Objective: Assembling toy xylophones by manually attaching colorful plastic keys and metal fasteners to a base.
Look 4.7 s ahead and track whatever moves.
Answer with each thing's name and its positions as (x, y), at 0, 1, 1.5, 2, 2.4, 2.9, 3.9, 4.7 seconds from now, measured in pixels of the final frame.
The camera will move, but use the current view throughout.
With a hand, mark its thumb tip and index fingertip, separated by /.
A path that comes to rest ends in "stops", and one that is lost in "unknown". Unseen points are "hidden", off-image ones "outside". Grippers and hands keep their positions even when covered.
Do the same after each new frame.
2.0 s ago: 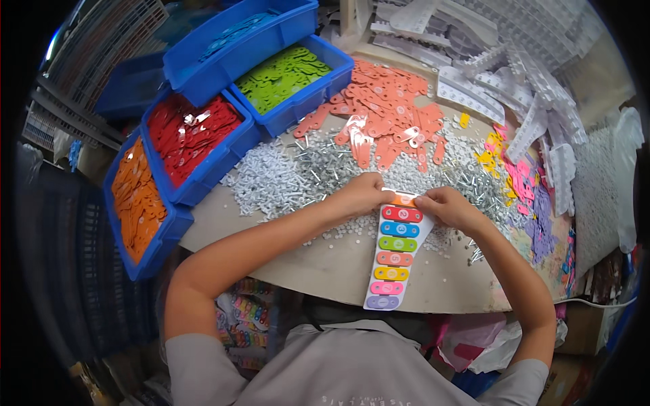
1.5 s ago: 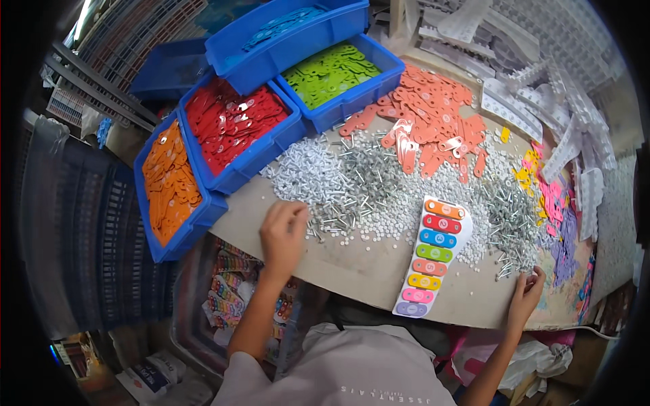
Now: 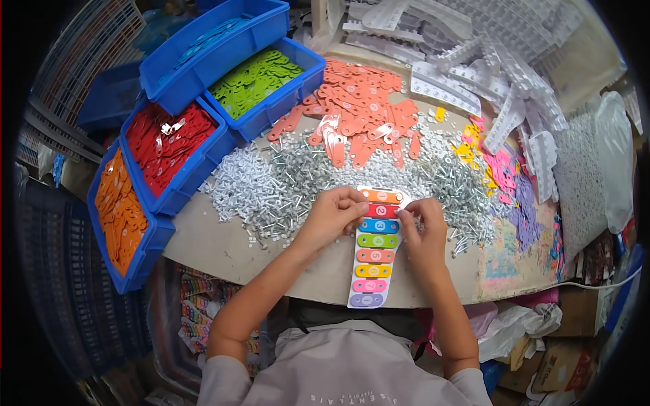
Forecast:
left hand: (366, 205)/(364, 200) (339, 262)/(339, 260) (233, 228)/(233, 227) (246, 219)/(242, 220) (237, 217)/(234, 220) (361, 225)/(363, 223) (374, 224)/(360, 206) (267, 197)/(268, 194)
right hand: (406, 211)/(411, 208) (490, 242)/(495, 236) (496, 243)/(497, 242) (496, 255)/(496, 252) (410, 234)/(411, 229) (393, 230)/(407, 224) (394, 226)/(406, 202) (485, 240)/(491, 235)

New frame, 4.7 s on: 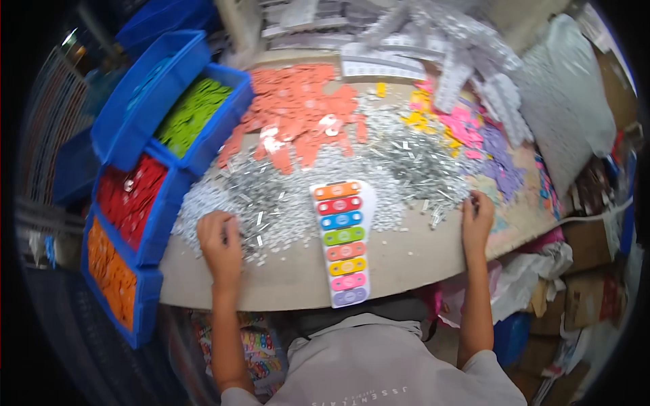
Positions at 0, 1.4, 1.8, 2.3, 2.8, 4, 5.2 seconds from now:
left hand: (232, 222)/(231, 219) (326, 238)/(330, 236) (328, 236)/(316, 224) (332, 236)/(322, 230) (286, 259)/(287, 260) (247, 223)/(244, 221) (338, 251)/(325, 239)
right hand: (466, 201)/(471, 194) (368, 232)/(370, 229) (362, 231)/(377, 231) (355, 234)/(359, 233) (479, 206)/(480, 206) (373, 250)/(378, 246) (360, 248)/(371, 261)

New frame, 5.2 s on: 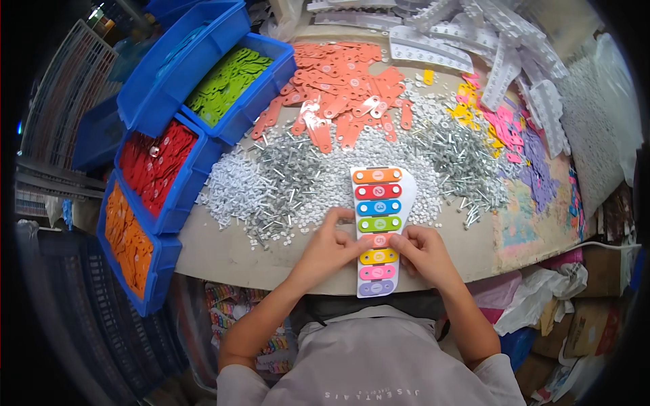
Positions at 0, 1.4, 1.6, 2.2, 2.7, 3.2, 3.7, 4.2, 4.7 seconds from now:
left hand: (368, 239)/(357, 224) (263, 200)/(265, 195) (263, 200)/(261, 197) (362, 263)/(366, 258) (367, 256)/(356, 232) (375, 254)/(365, 228) (343, 242)/(339, 224) (261, 206)/(260, 201) (304, 242)/(298, 230)
right hand: (392, 238)/(400, 253) (492, 217)/(495, 214) (508, 208)/(510, 205) (442, 246)/(445, 243) (397, 259)/(401, 257) (393, 255)/(396, 249) (411, 249)/(414, 241) (434, 245)/(435, 242) (498, 207)/(499, 206)

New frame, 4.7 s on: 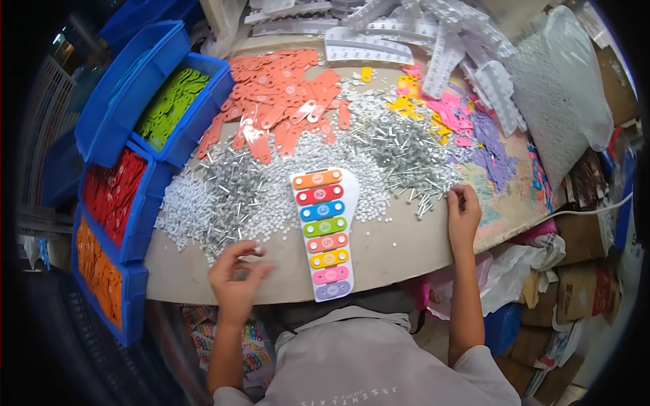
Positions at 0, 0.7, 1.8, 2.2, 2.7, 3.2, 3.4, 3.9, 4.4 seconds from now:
left hand: (255, 254)/(248, 243) (317, 281)/(318, 278) (334, 272)/(327, 247) (222, 215)/(220, 211) (209, 210)/(205, 210) (298, 283)/(298, 278) (318, 295)/(321, 289) (324, 296)/(324, 289) (343, 287)/(325, 257)
right hand: (453, 192)/(454, 191) (354, 273)/(355, 275) (345, 270)/(347, 271) (373, 253)/(372, 252) (459, 199)/(460, 198) (461, 183)/(461, 184) (441, 210)/(438, 212) (356, 287)/(359, 289) (358, 282)/(362, 274)

